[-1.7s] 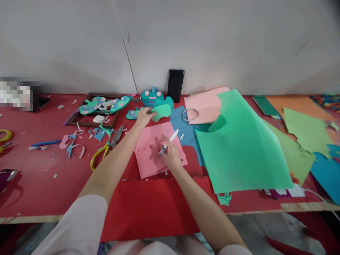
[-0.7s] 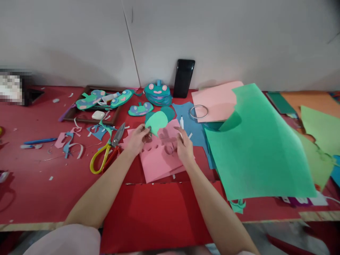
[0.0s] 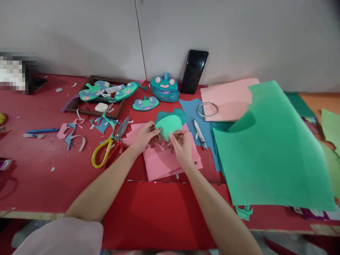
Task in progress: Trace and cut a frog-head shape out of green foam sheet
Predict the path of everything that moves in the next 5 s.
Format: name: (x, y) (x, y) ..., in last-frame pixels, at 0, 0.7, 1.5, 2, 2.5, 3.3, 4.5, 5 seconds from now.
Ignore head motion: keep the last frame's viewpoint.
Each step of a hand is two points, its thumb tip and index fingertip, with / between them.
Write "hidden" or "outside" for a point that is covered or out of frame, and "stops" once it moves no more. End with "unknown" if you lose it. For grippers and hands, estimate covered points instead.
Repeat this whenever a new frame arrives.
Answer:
light green frog-head cutout: (168, 125) (169, 132) (166, 135) (167, 131) (163, 132) (181, 122) (181, 120) (166, 130)
dark teal frog-head cutout: (173, 115) (174, 118) (174, 120) (169, 116) (171, 119) (164, 124) (159, 124) (164, 124)
left hand: (162, 129)/(159, 129) (161, 127)/(162, 135) (162, 129)/(158, 127) (159, 127)/(160, 121) (157, 128)/(157, 126) (155, 123)/(153, 126) (156, 125)/(157, 124) (160, 132)/(157, 135)

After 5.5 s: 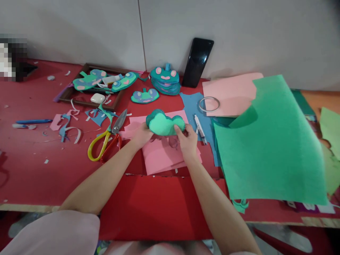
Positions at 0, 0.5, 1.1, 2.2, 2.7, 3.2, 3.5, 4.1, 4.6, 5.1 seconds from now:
left hand: (159, 128)/(157, 128) (161, 129)/(160, 132) (164, 123)/(165, 128) (159, 120)/(155, 112) (158, 119)/(154, 114) (156, 116)/(153, 117) (155, 116)/(152, 117) (154, 116)/(152, 118) (155, 116)/(151, 112) (160, 120)/(158, 124)
right hand: (177, 126)/(178, 131) (178, 126)/(181, 132) (180, 125)/(182, 132) (183, 124)/(183, 125) (183, 124)/(184, 125) (183, 124)/(184, 126) (183, 124)/(183, 126) (181, 125)/(183, 126) (182, 125)/(183, 126) (185, 123)/(187, 122)

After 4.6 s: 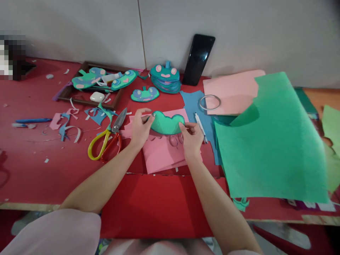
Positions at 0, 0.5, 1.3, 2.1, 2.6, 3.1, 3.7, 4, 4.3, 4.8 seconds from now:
left hand: (154, 115)/(150, 111) (160, 119)/(157, 123) (163, 122)/(161, 120) (164, 122)/(162, 122) (162, 122)/(161, 122) (164, 123)/(162, 118) (174, 135)/(172, 120) (159, 118)/(161, 118) (160, 118)/(163, 118) (156, 116)/(164, 117)
right hand: (182, 123)/(183, 125) (185, 122)/(187, 121) (182, 121)/(183, 127) (181, 122)/(183, 131) (182, 122)/(185, 132) (184, 121)/(186, 131) (173, 131)/(169, 122) (179, 126)/(180, 116) (186, 121)/(185, 122) (188, 121)/(187, 122)

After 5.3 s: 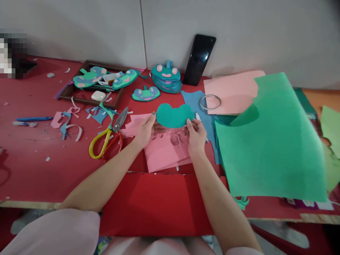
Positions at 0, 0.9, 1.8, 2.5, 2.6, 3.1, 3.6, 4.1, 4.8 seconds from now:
light green frog-head cutout: hidden hidden hidden hidden hidden (159, 109) (159, 117) (173, 116) (174, 119)
dark teal frog-head cutout: (175, 116) (175, 116) (174, 118) (173, 120) (172, 119) (188, 114) (192, 114) (175, 126) (176, 124)
left hand: (157, 114)/(164, 117) (157, 114)/(163, 113) (161, 118)/(159, 105) (161, 119)/(163, 110) (160, 117)/(161, 114) (153, 114)/(152, 107) (158, 120)/(157, 113) (161, 119)/(160, 113) (163, 121)/(160, 122)
right hand: (189, 120)/(190, 121) (189, 120)/(191, 121) (188, 121)/(189, 121) (187, 120)/(190, 119) (187, 120)/(191, 120) (204, 120)/(204, 124) (207, 121)/(206, 123) (190, 121)/(190, 122) (197, 119)/(188, 125)

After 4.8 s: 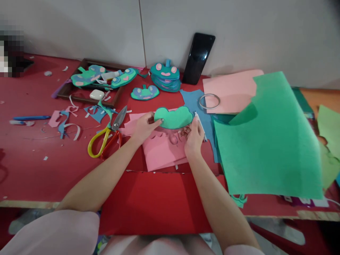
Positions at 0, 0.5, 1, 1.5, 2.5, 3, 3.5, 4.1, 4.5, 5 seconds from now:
left hand: (162, 120)/(159, 121) (161, 118)/(156, 116) (160, 117)/(159, 113) (159, 116)/(159, 114) (163, 119)/(159, 121) (165, 121)/(163, 119) (165, 119)/(163, 121) (167, 123)/(164, 122) (166, 122)/(162, 123) (167, 124)/(165, 127)
right hand: (196, 118)/(187, 123) (187, 120)/(185, 121) (186, 119)/(186, 122) (186, 120)/(187, 123) (185, 120)/(186, 123) (183, 120)/(185, 124) (185, 120)/(186, 121) (187, 120)/(188, 122) (184, 119)/(185, 121) (181, 120)/(182, 123)

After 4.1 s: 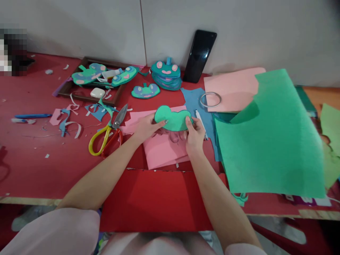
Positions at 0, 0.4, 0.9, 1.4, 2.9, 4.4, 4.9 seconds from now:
left hand: (168, 121)/(164, 120) (166, 120)/(163, 121) (168, 122)/(165, 125) (168, 122)/(166, 125) (168, 122)/(168, 126) (165, 116)/(162, 104) (163, 115)/(158, 100)
right hand: (188, 118)/(189, 120) (185, 117)/(186, 120) (182, 118)/(183, 121) (178, 120)/(178, 123) (178, 120)/(179, 122) (181, 120)/(190, 105) (181, 119)/(180, 115)

